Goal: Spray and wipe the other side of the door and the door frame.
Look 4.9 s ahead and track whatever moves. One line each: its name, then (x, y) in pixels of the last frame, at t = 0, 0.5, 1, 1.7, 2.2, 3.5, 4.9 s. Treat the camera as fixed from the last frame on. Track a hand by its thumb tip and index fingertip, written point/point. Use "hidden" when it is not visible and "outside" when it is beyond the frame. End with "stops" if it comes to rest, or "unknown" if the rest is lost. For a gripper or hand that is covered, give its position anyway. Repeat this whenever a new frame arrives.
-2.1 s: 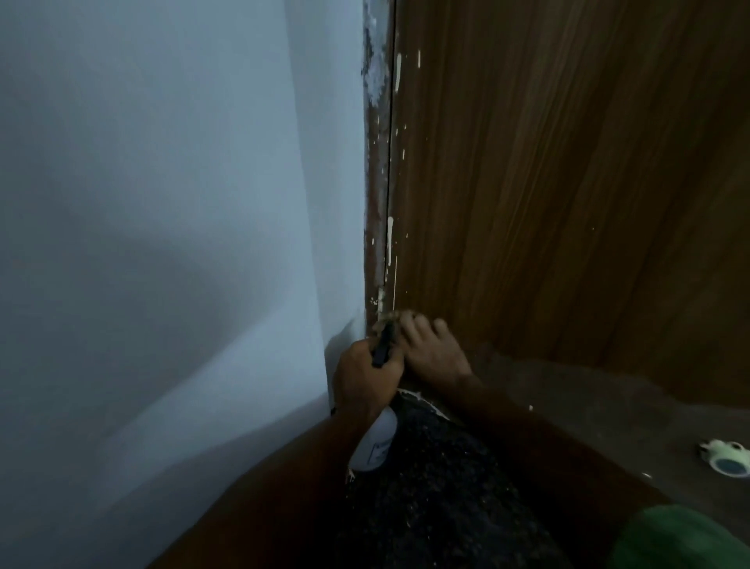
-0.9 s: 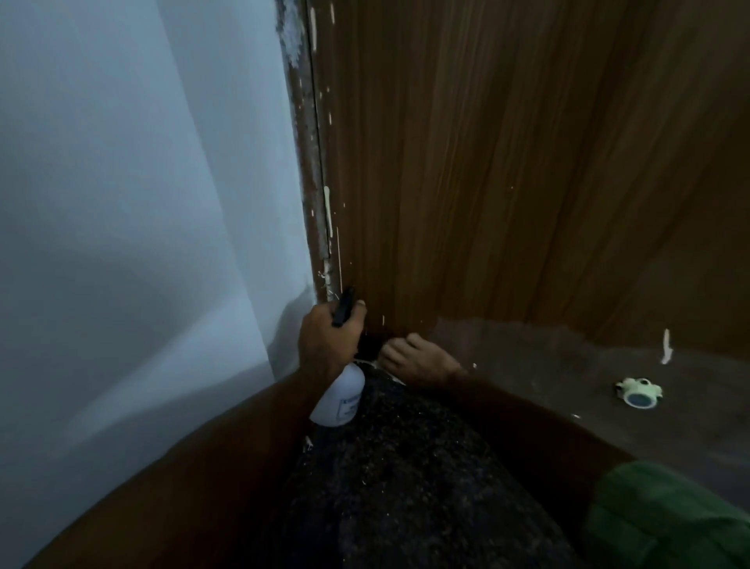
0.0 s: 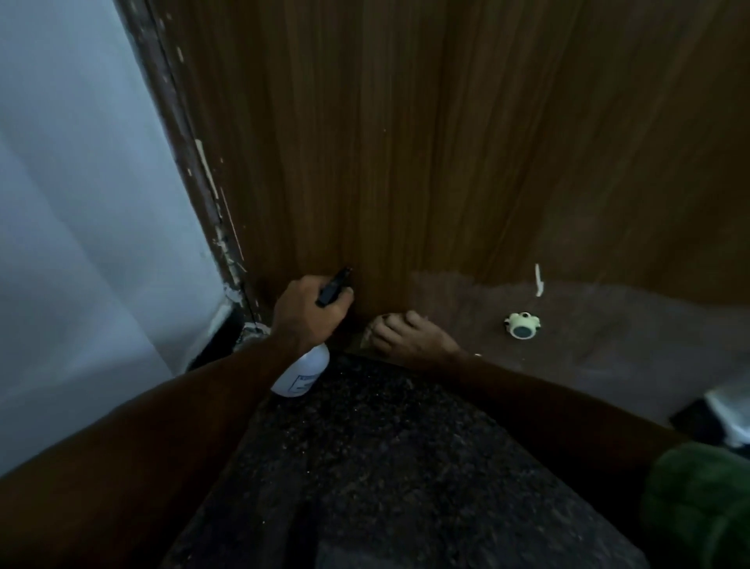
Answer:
white spray bottle with black nozzle: (307, 352) (352, 354) (373, 346) (414, 365) (434, 379) (427, 391) (467, 372)
beige checked cloth: (371, 336) (404, 334) (436, 310) (567, 279) (519, 317) (574, 323) (571, 314)
left hand: (352, 286)/(338, 313) (404, 297)/(389, 318) (422, 292)/(411, 308) (493, 343)/(468, 349) (505, 340)/(484, 348) (507, 372)/(484, 372) (532, 323)/(506, 336)
right hand: (382, 337)/(379, 326) (422, 332)/(411, 323) (456, 318)/(440, 309) (604, 306)/(591, 262) (535, 354)/(523, 311) (589, 350)/(580, 306) (598, 334)/(577, 300)

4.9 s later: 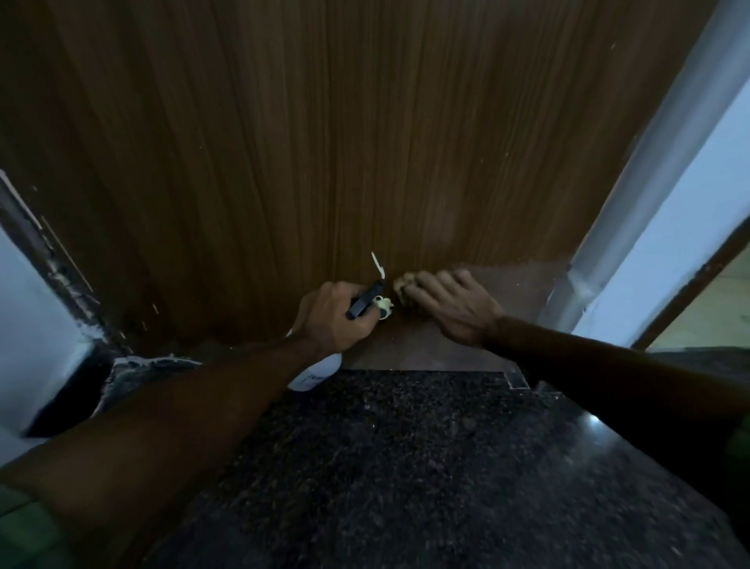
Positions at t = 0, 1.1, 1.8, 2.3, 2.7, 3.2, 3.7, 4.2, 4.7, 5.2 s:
white spray bottle with black nozzle: (325, 355) (401, 327) (462, 326) (465, 345) (442, 368) (434, 387) (420, 383) (387, 387) (381, 392) (330, 407)
beige checked cloth: (408, 290) (476, 286) (521, 294) (541, 277) (520, 305) (479, 323) (481, 331) (450, 363) (463, 368) (413, 368)
left hand: (374, 303)/(353, 318) (445, 271)/(426, 290) (517, 273)/(490, 290) (523, 297)/(499, 313) (500, 327)/(479, 334) (486, 347)/(475, 352) (471, 343)/(453, 349) (440, 348)/(422, 355) (438, 354)/(417, 360) (387, 362)/(370, 371)
right hand: (429, 302)/(410, 278) (494, 302)/(488, 276) (530, 308)/(527, 290) (558, 307)/(561, 272) (542, 299)/(535, 301) (487, 333)/(484, 327) (490, 337)/(476, 324) (460, 361)/(448, 352) (466, 367)/(457, 356) (427, 369)/(417, 361)

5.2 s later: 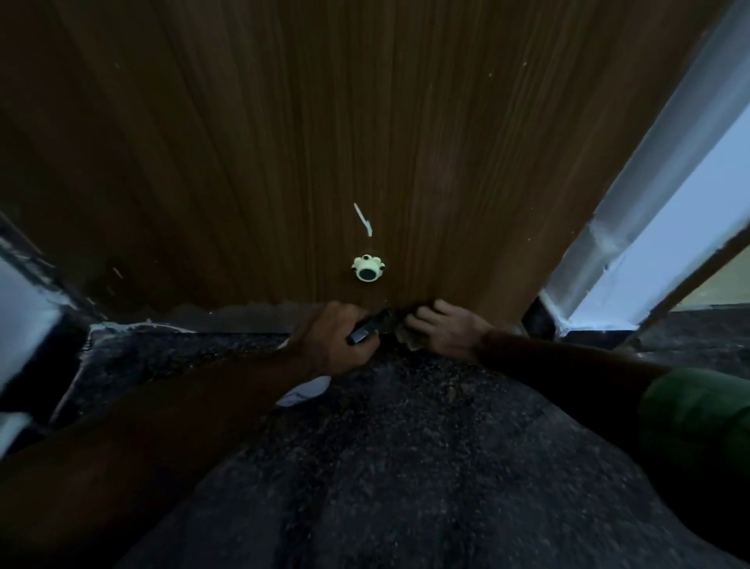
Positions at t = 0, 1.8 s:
right hand: (423, 333)/(413, 324) (439, 341)/(433, 331)

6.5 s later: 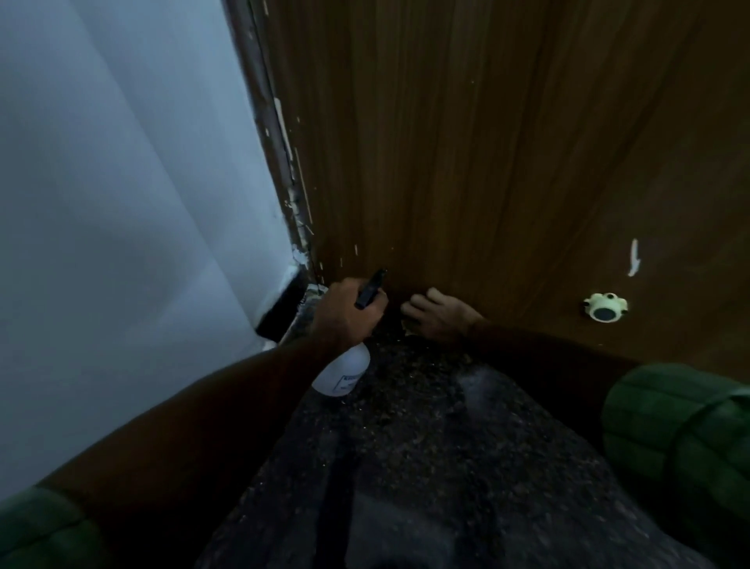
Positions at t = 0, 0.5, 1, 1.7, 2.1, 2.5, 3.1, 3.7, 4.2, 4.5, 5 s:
white spray bottle with black nozzle: (347, 354) (312, 337) (317, 291) hidden hidden hidden hidden hidden hidden hidden hidden
left hand: (383, 292)/(373, 312) (334, 273)/(334, 286) (336, 212)/(336, 232) unknown

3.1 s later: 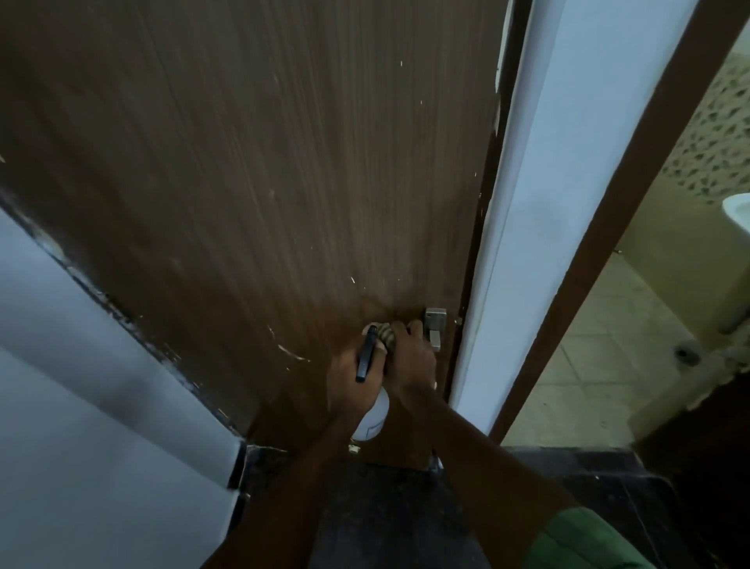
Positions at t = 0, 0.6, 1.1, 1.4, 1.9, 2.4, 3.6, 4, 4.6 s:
white spray bottle with black nozzle: (370, 402) (367, 541) outside outside outside outside outside outside outside
beige checked cloth: (382, 336) (365, 421) (418, 543) outside outside outside outside outside outside
brown wooden door: (299, 205) (299, 205) (299, 205) (299, 205) (299, 205) (299, 205) outside outside outside
left hand: (379, 342)/(377, 354) (367, 457)/(372, 480) outside outside outside outside outside outside outside
right hand: (378, 350)/(392, 329) (368, 450)/(374, 413) (425, 558)/(423, 515) outside outside outside outside outside outside

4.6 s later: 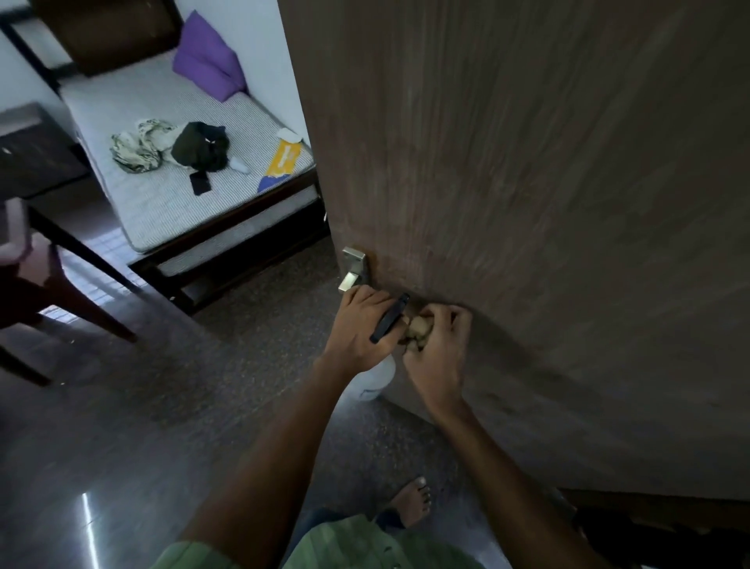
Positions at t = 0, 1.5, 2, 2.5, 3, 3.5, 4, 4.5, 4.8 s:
white spray bottle with black nozzle: (373, 365) outside outside outside outside outside outside outside outside
beige checked cloth: (417, 331) outside outside outside outside outside outside outside outside
brown wooden door: (539, 241) (484, 359) (485, 469) (460, 486) (414, 460) (405, 438) (412, 419) stops
left hand: (403, 320)/(396, 319) outside outside outside outside outside outside outside outside
right hand: (413, 350)/(425, 316) outside outside outside outside outside outside outside outside

